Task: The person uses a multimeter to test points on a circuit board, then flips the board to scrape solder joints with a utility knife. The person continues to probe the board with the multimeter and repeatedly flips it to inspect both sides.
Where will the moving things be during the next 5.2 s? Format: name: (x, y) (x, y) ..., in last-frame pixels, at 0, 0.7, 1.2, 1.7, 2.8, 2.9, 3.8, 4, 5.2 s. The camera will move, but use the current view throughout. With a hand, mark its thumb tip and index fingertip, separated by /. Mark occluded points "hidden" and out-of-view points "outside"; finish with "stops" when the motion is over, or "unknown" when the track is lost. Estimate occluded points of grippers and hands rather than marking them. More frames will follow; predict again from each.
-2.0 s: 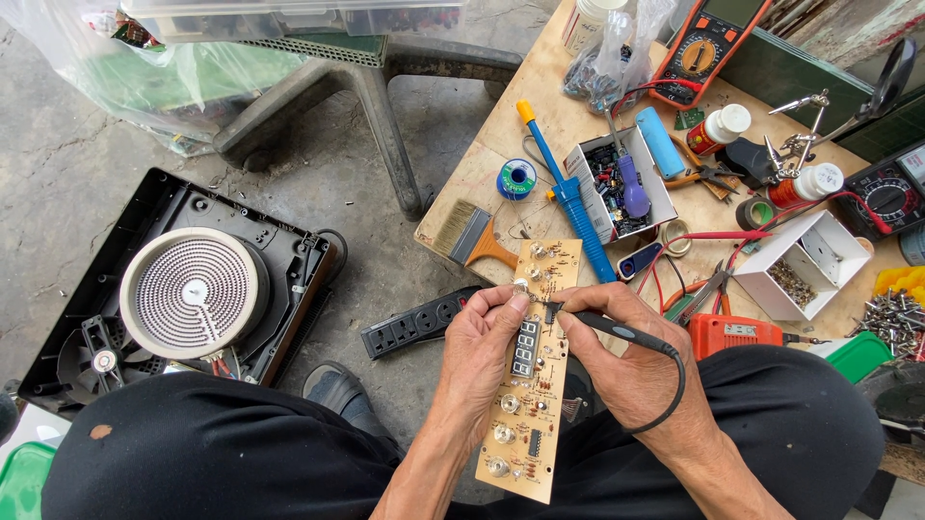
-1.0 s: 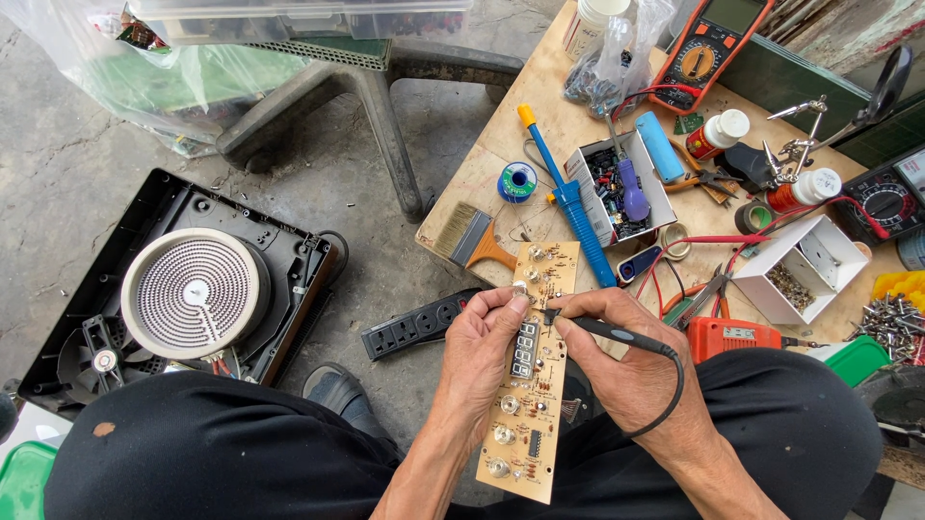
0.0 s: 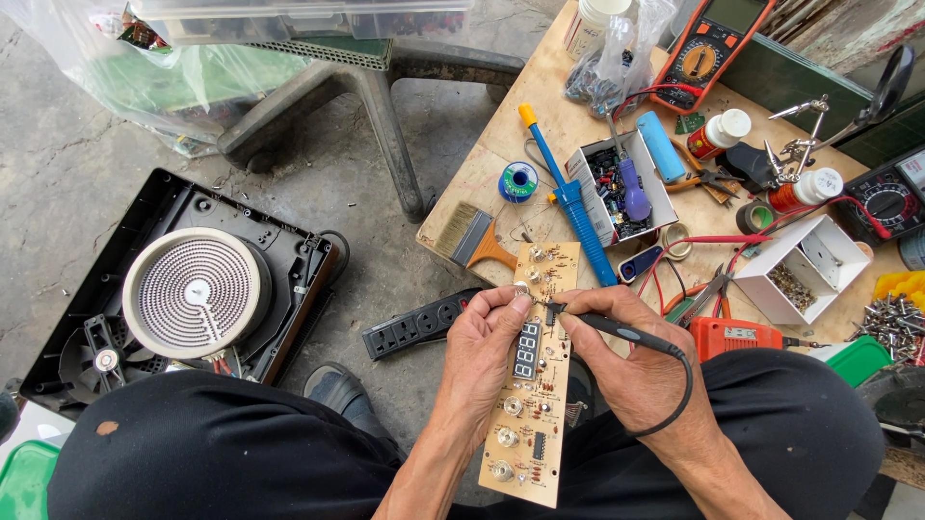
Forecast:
long circuit board with digit display: (532, 373) (530, 371) (535, 368) (531, 351) (470, 250) (485, 247) (482, 254) (483, 252) (476, 248)
left hand: (524, 299)/(522, 294) (521, 299)/(520, 292) (524, 298)/(522, 290) (502, 293)/(514, 279) (400, 188)/(408, 184) (416, 194)/(417, 188) (418, 222)/(432, 210) stops
right hand: (569, 321)/(564, 307) (571, 316)/(568, 308) (580, 316)/(576, 306) (603, 311)/(593, 312) (454, 213)/(428, 172) (470, 207)/(447, 174) (457, 223)/(457, 207) (457, 226)/(456, 201) (450, 225)/(472, 215)

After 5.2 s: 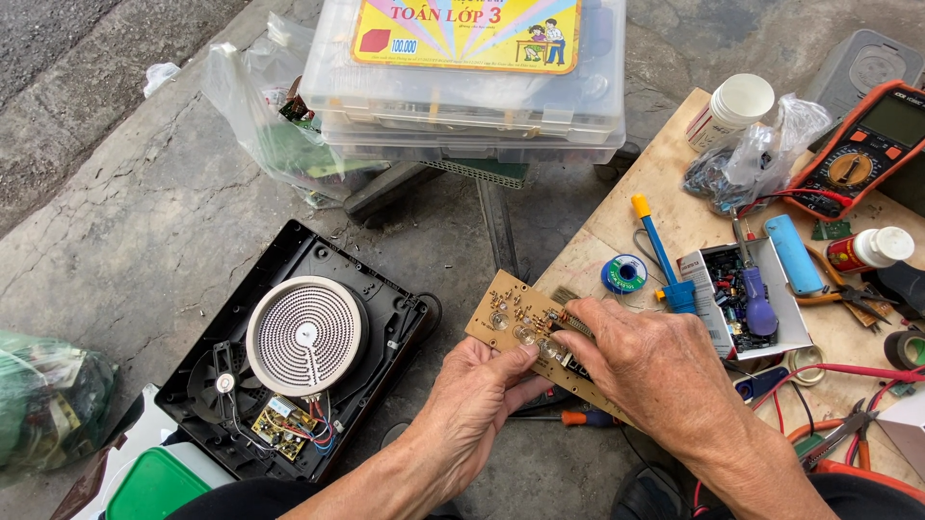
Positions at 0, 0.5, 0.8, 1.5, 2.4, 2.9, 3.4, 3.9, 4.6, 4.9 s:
long circuit board with digit display: (590, 370) (589, 368) (590, 367) (601, 364) (590, 357) (587, 342) (584, 330) (586, 287) (584, 281) (586, 278)
left hand: (537, 342)/(552, 326) (536, 343)/(550, 325) (536, 342)/(551, 327) (541, 311)/(546, 299) (532, 311)/(540, 301) (524, 305)/(531, 294) (516, 297)/(519, 285) (502, 264)/(509, 254) (497, 243)/(497, 234) (476, 215)/(478, 239)
right hand: (563, 337)/(588, 331) (562, 336)/(583, 330) (567, 339)/(581, 318) (595, 318)/(586, 307) (597, 306)/(579, 307) (639, 281)/(619, 284) (639, 282)/(633, 316) (648, 366)/(672, 290) (664, 344)/(657, 288) (675, 329)/(650, 287)

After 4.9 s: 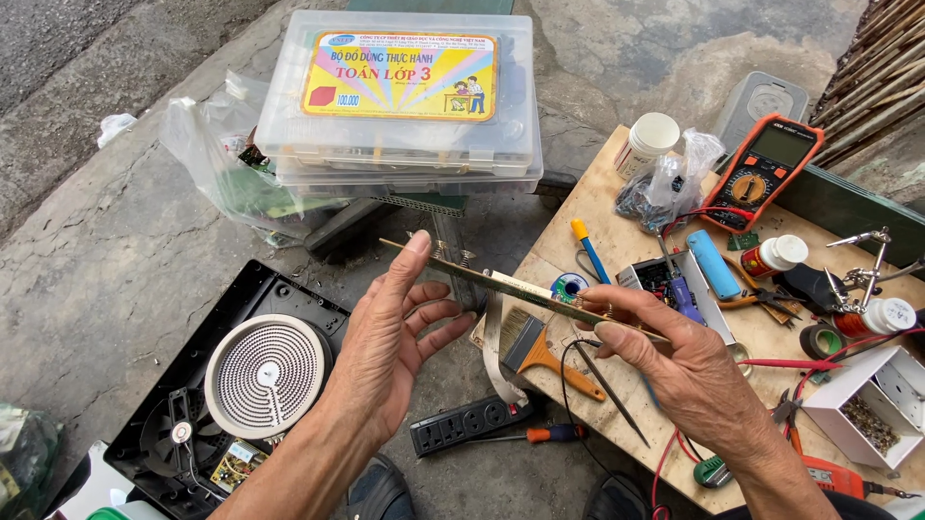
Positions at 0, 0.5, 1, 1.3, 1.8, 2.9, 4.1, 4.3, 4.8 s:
long circuit board with digit display: (523, 293) (533, 294) (532, 311) stops
left hand: (420, 241)/(426, 264) (428, 264)/(419, 275) (438, 279)/(425, 284) (442, 283)/(429, 284) (447, 286)/(434, 287) (445, 276)/(436, 270) (450, 280)/(442, 271) (450, 279)/(440, 269) (452, 267)/(450, 279)
right hand: (604, 333)/(582, 298) (603, 328)/(589, 304) (596, 332)/(579, 305) (592, 333)/(581, 312) (590, 330)/(576, 315) (586, 338)/(567, 315) (621, 297)/(588, 296) (599, 330)/(574, 304) (591, 340)/(567, 312)

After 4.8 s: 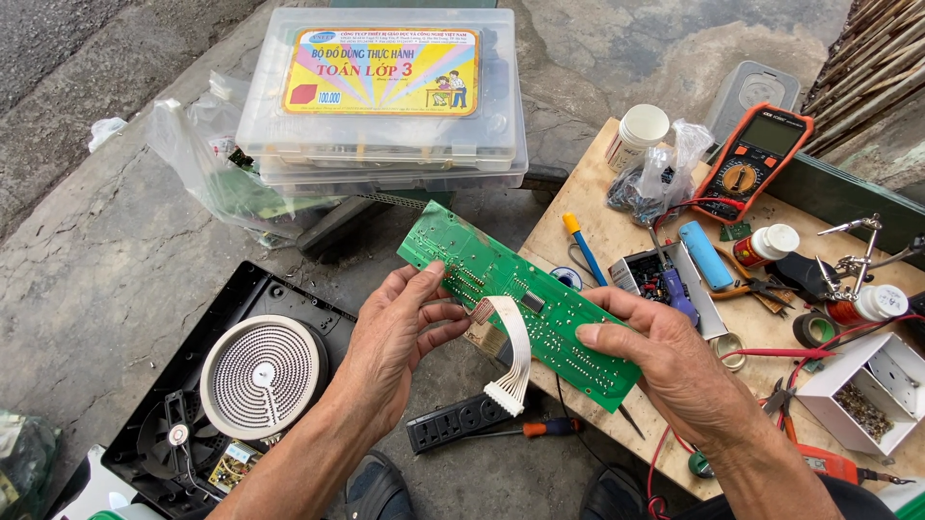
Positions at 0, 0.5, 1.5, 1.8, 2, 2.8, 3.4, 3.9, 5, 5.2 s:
long circuit board with digit display: (520, 303) (505, 304) (484, 283) (481, 282) (482, 281) (480, 289) (495, 288) (490, 297) stops
left hand: (438, 264)/(437, 276) (446, 250)/(445, 256) (434, 275)/(437, 260) (427, 279)/(429, 248) (425, 278)/(429, 249) (416, 277)/(413, 270) (495, 311)/(496, 309) (498, 324)/(502, 316) (490, 323)/(497, 323) (492, 324)/(497, 323)
right hand: (578, 334)/(555, 306) (557, 349)/(544, 316) (551, 343)/(548, 291) (540, 341)/(545, 287) (539, 341)/(549, 285) (525, 361)/(555, 266) (522, 340)/(548, 264) (517, 347)/(545, 266) (513, 352)/(535, 274) (513, 350)/(537, 274)

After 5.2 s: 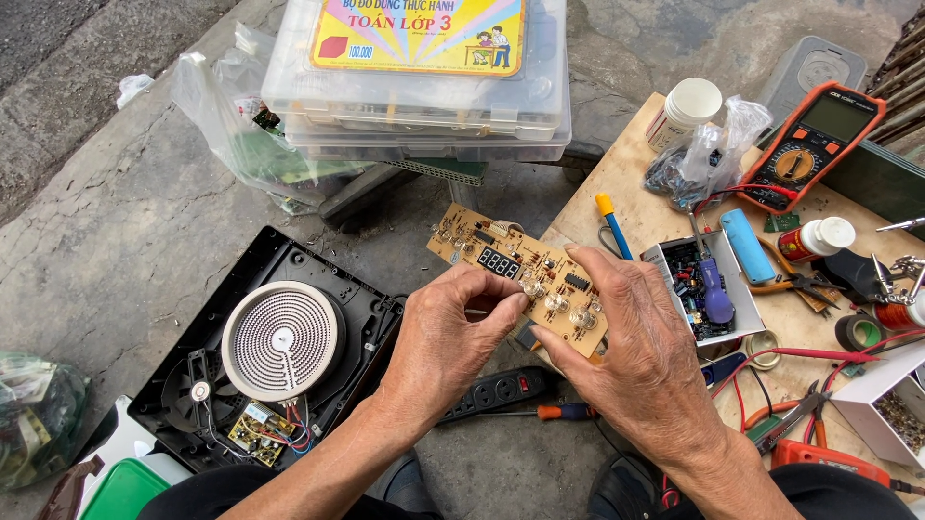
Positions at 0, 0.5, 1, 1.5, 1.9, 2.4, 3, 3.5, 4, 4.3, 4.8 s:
long circuit board with digit display: (517, 277) (519, 278) (517, 281) (515, 282) (515, 280) (519, 265) (501, 260) (499, 263) (499, 266) (493, 267) (487, 269)
left hand: (520, 302)/(524, 301) (525, 303)/(527, 301) (517, 307)/(521, 307) (514, 306)/(517, 310) (511, 305)/(517, 310) (495, 293)/(499, 321) (509, 297)/(518, 309) (519, 302)/(515, 317) (519, 302)/(518, 319) (515, 300)/(523, 317) (506, 300)/(518, 322)
right hand: (541, 331)/(574, 251) (542, 331)/(574, 251) (538, 331)/(565, 256) (540, 334)/(567, 258) (538, 331)/(570, 258) (552, 327)/(603, 246) (542, 323)/(582, 247) (527, 325)/(572, 258) (525, 326)/(563, 260) (518, 321)/(545, 263) (512, 322)/(530, 268)

